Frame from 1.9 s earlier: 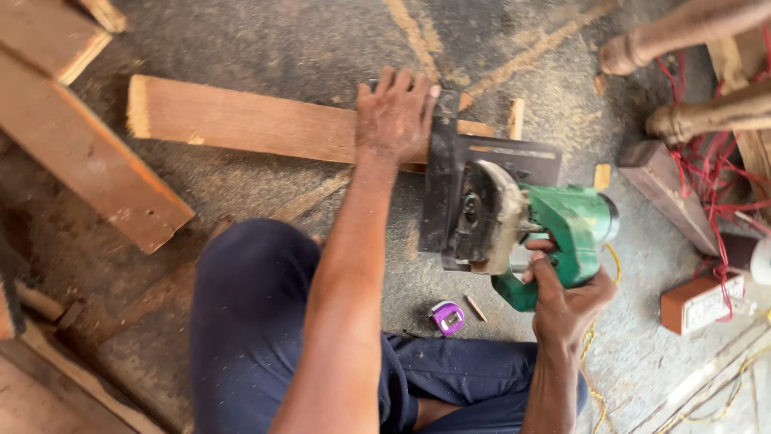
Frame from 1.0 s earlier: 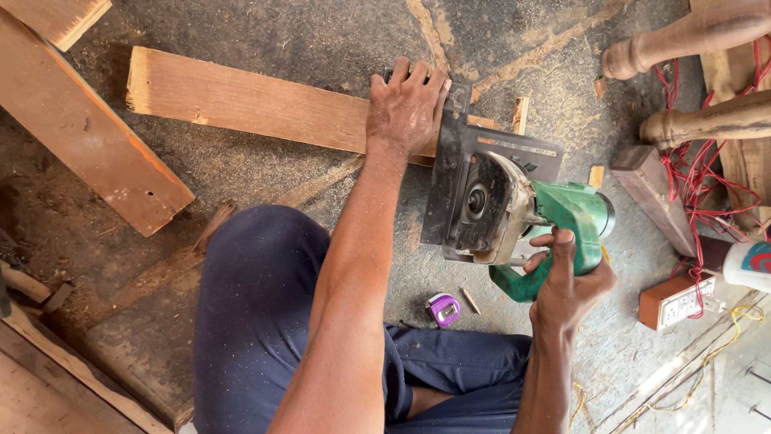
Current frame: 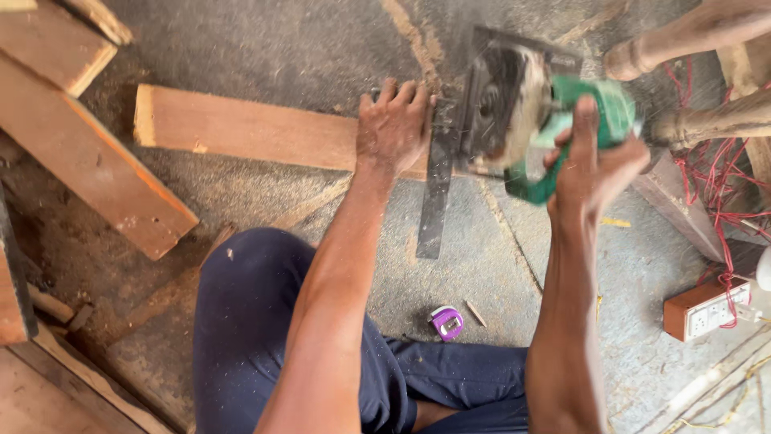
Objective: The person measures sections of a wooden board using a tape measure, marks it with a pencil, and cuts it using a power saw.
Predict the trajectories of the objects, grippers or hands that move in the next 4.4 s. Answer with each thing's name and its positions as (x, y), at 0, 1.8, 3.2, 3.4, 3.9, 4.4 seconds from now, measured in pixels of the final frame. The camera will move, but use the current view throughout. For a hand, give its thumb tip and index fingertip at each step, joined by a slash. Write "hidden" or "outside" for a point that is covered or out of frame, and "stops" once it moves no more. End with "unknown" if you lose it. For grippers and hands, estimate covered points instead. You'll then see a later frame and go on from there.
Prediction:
green circular power saw: (542, 115) (640, 222) stops
metal try square: (442, 139) hidden outside outside outside (501, 145)
short plywood block: (416, 154) hidden (464, 122) (459, 126) (459, 126) (448, 129)
right hand: (587, 96)/(573, 114) (592, 424)/(594, 424) (595, 351)/(600, 350) (591, 353)/(595, 353) (593, 353)/(594, 354) (601, 359)/(602, 360)

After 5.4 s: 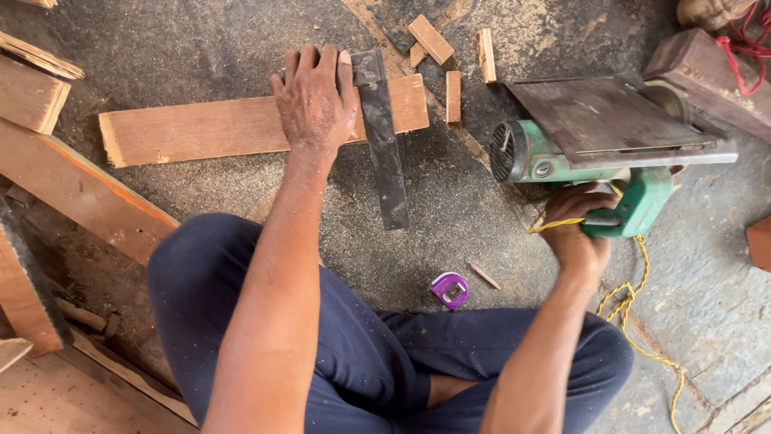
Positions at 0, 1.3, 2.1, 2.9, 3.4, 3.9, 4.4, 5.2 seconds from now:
green circular power saw: (602, 151) (394, 184) (389, 178) (411, 63) (637, 142) (661, 217) stops
metal try square: (375, 102) (368, 103) (369, 97) (368, 114) (362, 105) (289, 28) stops
short plywood block: (361, 111) (365, 123) (365, 122) (356, 128) (339, 111) (374, 112) (463, 390) (445, 337)
left hand: (341, 59)/(332, 57) (345, 71)/(334, 58) (346, 72)/(333, 61) (345, 76)/(332, 76) (325, 64)/(313, 62) (354, 107)/(321, 75) outside/(479, 340) (437, 368)/(428, 278)
right hand: (603, 196)/(590, 184) (471, 188)/(480, 195) (470, 177)/(476, 187) (478, 26)/(485, 43) (623, 187)/(623, 183) (637, 395)/(618, 375) outside/(508, 388) (465, 396)/(456, 343)

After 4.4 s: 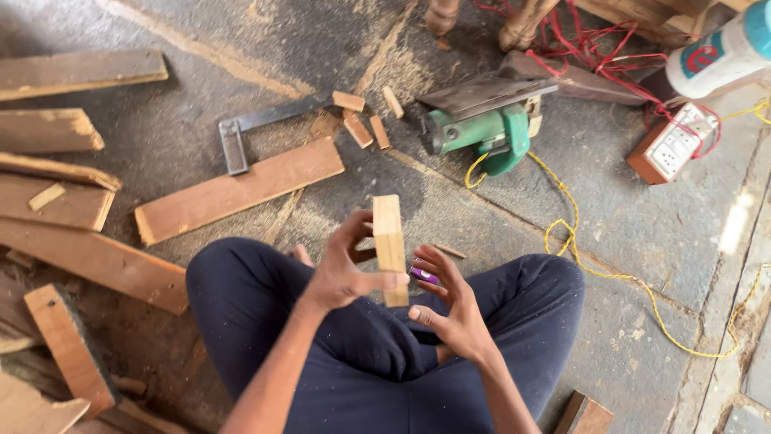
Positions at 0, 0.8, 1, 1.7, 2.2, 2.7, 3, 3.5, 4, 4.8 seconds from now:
short plywood block: (390, 250) (386, 246) (384, 250) (623, 414) (580, 422) (603, 426) (604, 427) (573, 407) hidden hidden
pale wood offcut: (393, 101) (393, 101) (393, 101) (393, 101) (393, 101) (393, 101) (393, 101) (393, 101) (393, 101) (381, 89)
narrow brown wood offcut: (379, 133) (379, 133) (379, 133) (379, 133) (379, 133) (379, 133) (379, 133) (379, 133) (379, 133) (373, 107)
small plywood end offcut: (358, 130) (358, 130) (358, 130) (358, 130) (358, 130) (358, 130) (358, 130) (358, 130) (358, 130) (345, 86)
left hand: (402, 279)/(388, 215) (371, 241)/(362, 209) (372, 241)/(357, 205) (387, 249)/(391, 231) (395, 255)/(398, 241) (389, 252)/(392, 239) (388, 252)/(389, 237) (388, 256)/(387, 243) (385, 250)/(384, 235) (371, 241)/(365, 228)
right hand: (410, 307)/(426, 251) (414, 282)/(408, 264) (419, 281)/(406, 264) (600, 419)/(639, 419) (556, 427)/outside (590, 428)/(631, 433) (569, 408)/(636, 414) (558, 395)/(584, 382) unknown

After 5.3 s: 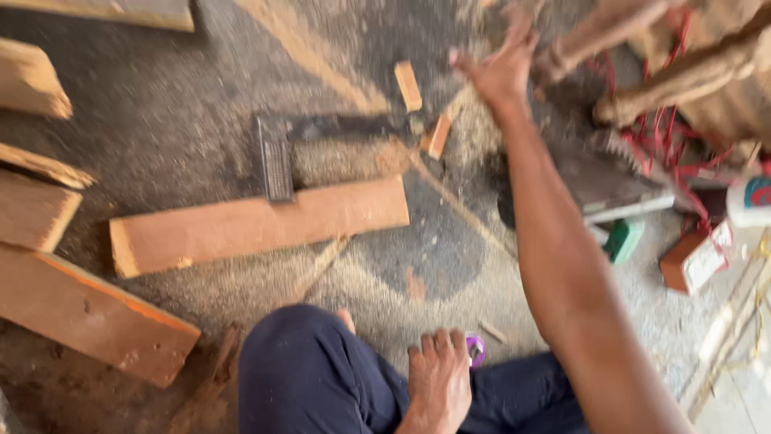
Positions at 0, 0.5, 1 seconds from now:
small brown wood offcut: (408, 86) (433, 64) (471, 31)
small plywood end offcut: (438, 136) (441, 141) outside
right hand: (453, 67)/(508, 26) (431, 87)/(460, 65) (490, 109)/(492, 103)

